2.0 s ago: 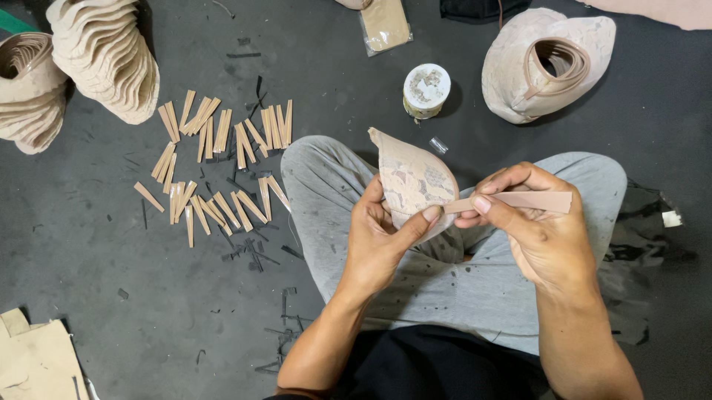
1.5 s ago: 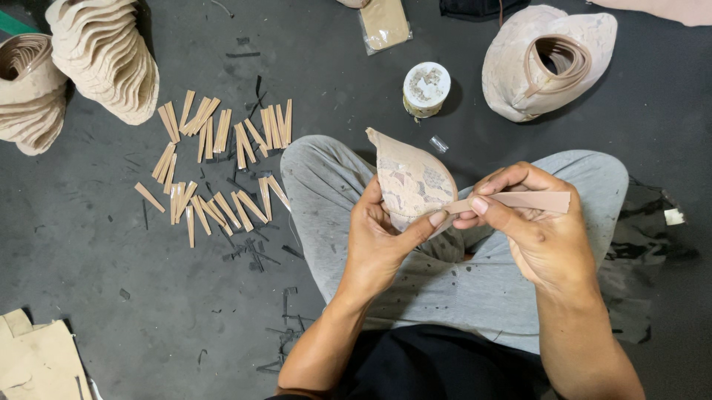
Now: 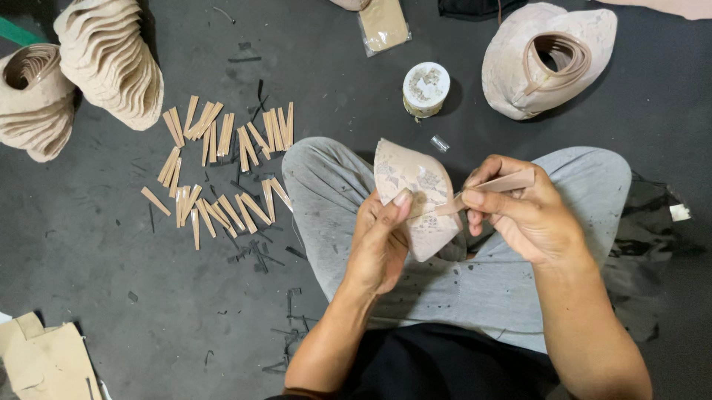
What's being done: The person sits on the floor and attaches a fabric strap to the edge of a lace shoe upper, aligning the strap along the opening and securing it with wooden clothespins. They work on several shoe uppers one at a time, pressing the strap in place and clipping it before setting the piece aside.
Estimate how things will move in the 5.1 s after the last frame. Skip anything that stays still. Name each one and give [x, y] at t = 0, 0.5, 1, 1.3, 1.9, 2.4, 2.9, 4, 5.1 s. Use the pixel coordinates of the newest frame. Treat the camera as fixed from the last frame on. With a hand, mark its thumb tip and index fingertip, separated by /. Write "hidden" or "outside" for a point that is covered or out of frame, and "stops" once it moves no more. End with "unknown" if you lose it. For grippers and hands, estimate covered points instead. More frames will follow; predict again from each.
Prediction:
tan fabric strap: [478, 192] [491, 194] [460, 173] [460, 171] [450, 176] [441, 206] [447, 218] [443, 239] [491, 257]
pink lace shoe upper: [416, 196] [420, 193] [394, 181] [394, 185] [393, 180] [413, 136] [349, 184] [453, 304] [561, 306]
left hand: [404, 201]/[417, 180] [443, 230]/[438, 199] [428, 205]/[413, 185] [432, 217]/[418, 195] [440, 224]/[430, 202] [406, 206]/[419, 197] [421, 210]/[427, 186] [416, 241]/[442, 197] [474, 251]/[481, 206]
right hand: [475, 195]/[476, 186] [472, 207]/[473, 198] [467, 207]/[471, 197] [452, 211]/[458, 194] [459, 218]/[466, 200] [469, 262]/[478, 244] [507, 210]/[488, 198] [479, 230]/[474, 218] [511, 233]/[508, 220]

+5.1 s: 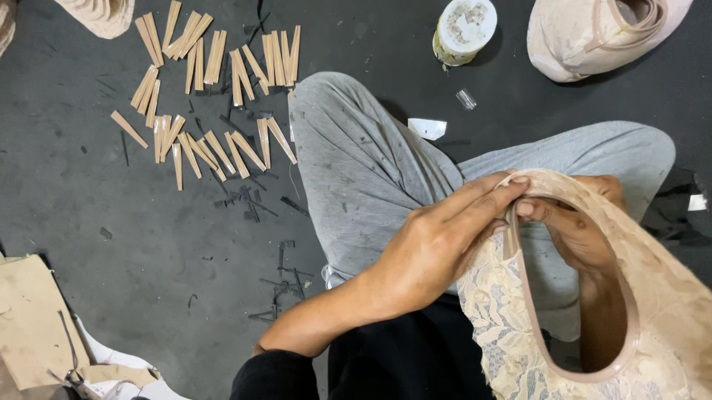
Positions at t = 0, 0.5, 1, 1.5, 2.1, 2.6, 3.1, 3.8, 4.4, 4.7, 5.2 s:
tan fabric strap: [511, 231] [500, 225] [506, 232] [506, 229] [497, 222] hidden hidden hidden hidden [400, 160] [382, 167]
pink lace shoe upper: [578, 289] [565, 291] [569, 293] [575, 288] [558, 290] [497, 272] [386, 258] [488, 231] [396, 112] [472, 163] [463, 152]
left hand: [504, 226]/[527, 179] [494, 225]/[515, 179] [495, 232]/[523, 186] [498, 227]/[521, 184] [496, 225]/[520, 180] [461, 203]/[482, 165] [449, 205]/[471, 180] [412, 170]/[406, 140] [367, 169]/[365, 153] [381, 172]/[370, 149] [360, 172]/[350, 155]
right hand: [528, 206]/[527, 193] [521, 212]/[519, 194] [528, 213]/[527, 192] [523, 212]/[523, 188] [519, 213]/[517, 192] [492, 204]/[492, 183] [465, 216]/[478, 144] [459, 196]/[423, 112] [434, 183]/[432, 132] [413, 184]/[411, 141] [394, 184]/[387, 158]

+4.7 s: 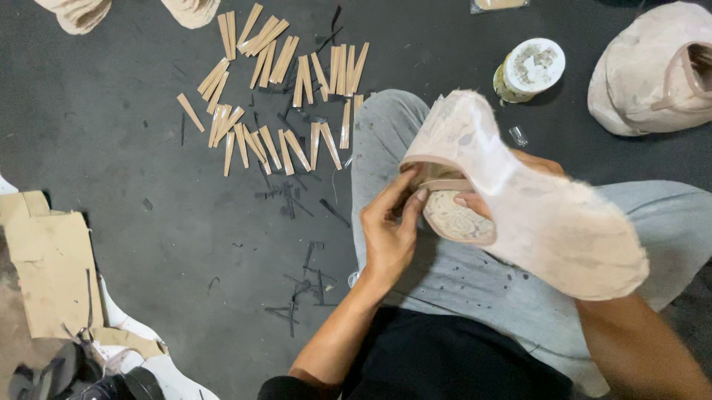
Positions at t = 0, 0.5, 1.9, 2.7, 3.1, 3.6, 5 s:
tan fabric strap: [445, 184] [428, 189] [414, 181] [428, 190] [436, 194] [463, 206] hidden
pink lace shoe upper: [517, 200] [513, 188] [511, 172] [520, 194] [422, 290] [491, 317] [522, 200]
left hand: [423, 192]/[416, 169] [404, 189]/[398, 172] [393, 190]/[385, 170] [408, 196]/[398, 176] [421, 206]/[420, 207] [447, 221]/[441, 199] [492, 214]/[502, 211]
right hand: [456, 210]/[461, 168] [438, 207]/[436, 181] [434, 186]/[439, 179] [439, 193]/[427, 164] [431, 233]/[448, 135] [457, 214]/[459, 198] [527, 234]/[515, 213]

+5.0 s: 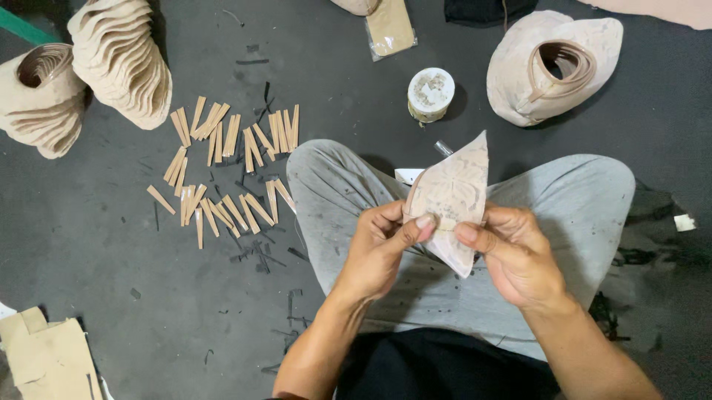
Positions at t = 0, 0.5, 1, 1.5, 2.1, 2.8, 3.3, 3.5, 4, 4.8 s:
tan fabric strap: hidden [401, 224] hidden hidden [426, 191] [464, 147] [487, 192] hidden hidden hidden
pink lace shoe upper: [451, 202] [438, 211] [437, 199] [455, 207] [453, 205] [438, 170] [451, 198] [441, 196] [450, 184] [458, 186]
left hand: [425, 221]/[436, 216] [437, 235]/[442, 219] [430, 227]/[437, 215] [424, 219]/[429, 226] [418, 176]/[428, 195] [410, 186]/[418, 173] [424, 212]/[443, 196] [453, 217]/[457, 205] [442, 210]/[450, 202] [432, 207]/[443, 225]
right hand: [465, 232]/[451, 215] [467, 233]/[454, 226] [466, 230]/[460, 224] [464, 233]/[451, 215] [468, 227]/[456, 207] [457, 225]/[437, 219] [495, 186]/[481, 191] [486, 198]/[477, 201] [485, 207]/[483, 206] [517, 201]/[501, 194]

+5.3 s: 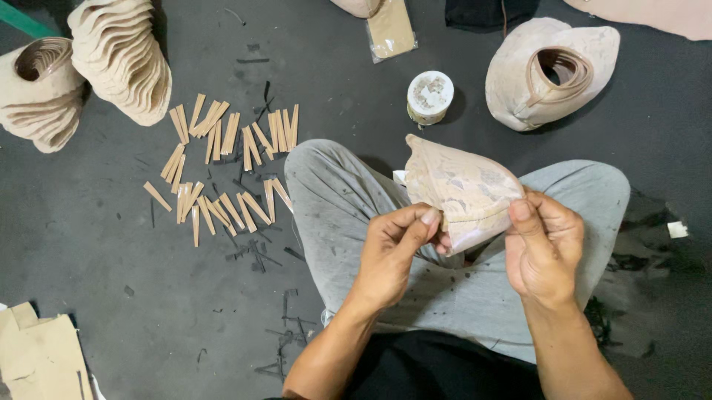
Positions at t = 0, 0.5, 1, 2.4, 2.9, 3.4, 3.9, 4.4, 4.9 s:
pink lace shoe upper: [462, 193] [459, 180] [475, 174] [502, 224] outside [550, 61] stops
left hand: [429, 217]/[444, 232] [476, 216]/[480, 197] [480, 220]/[485, 199] [455, 268]/[454, 269] [468, 130]/[469, 88] [421, 124]/[421, 102] [442, 136]/[448, 116] [435, 129]/[439, 116] [378, 8]/outside
right hand: [519, 210]/[504, 195] [509, 204]/[502, 194] [514, 195]/[512, 173] [509, 278]/[506, 261] [679, 171]/outside [500, 115]/[530, 91] [535, 126]/[554, 98] [563, 114]/[598, 86] [532, 169]/[534, 159]

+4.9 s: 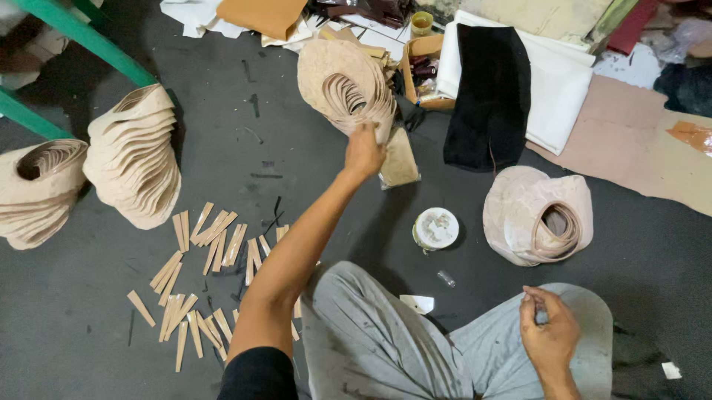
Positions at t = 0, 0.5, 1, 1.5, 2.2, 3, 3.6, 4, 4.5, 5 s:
pink lace shoe upper: [536, 211] [536, 211] [527, 210] [553, 216] [682, 313] [577, 306] outside outside [584, 284] [556, 280]
nested stack of pink lace shoe uppers: [540, 220] [540, 220] [530, 221] [553, 227] [507, 254] [516, 255] [506, 263] [500, 269] [484, 264] [485, 258]
left hand: [382, 141]/[378, 117] [379, 145]/[356, 93] [494, 269]/[490, 230] [484, 261]/[464, 230] [471, 251]/[480, 232] [546, 291]/[552, 264] [494, 269]/[511, 246] [507, 292]/[519, 242] [488, 264]/[521, 245] [505, 271]/[517, 244]
right hand: [529, 297]/[529, 288] [521, 307]/[528, 294] [510, 242]/[526, 234] [541, 255]/[567, 242] outside [647, 318]/[631, 289] outside outside [620, 328]/[621, 277] [589, 307]/[593, 283]

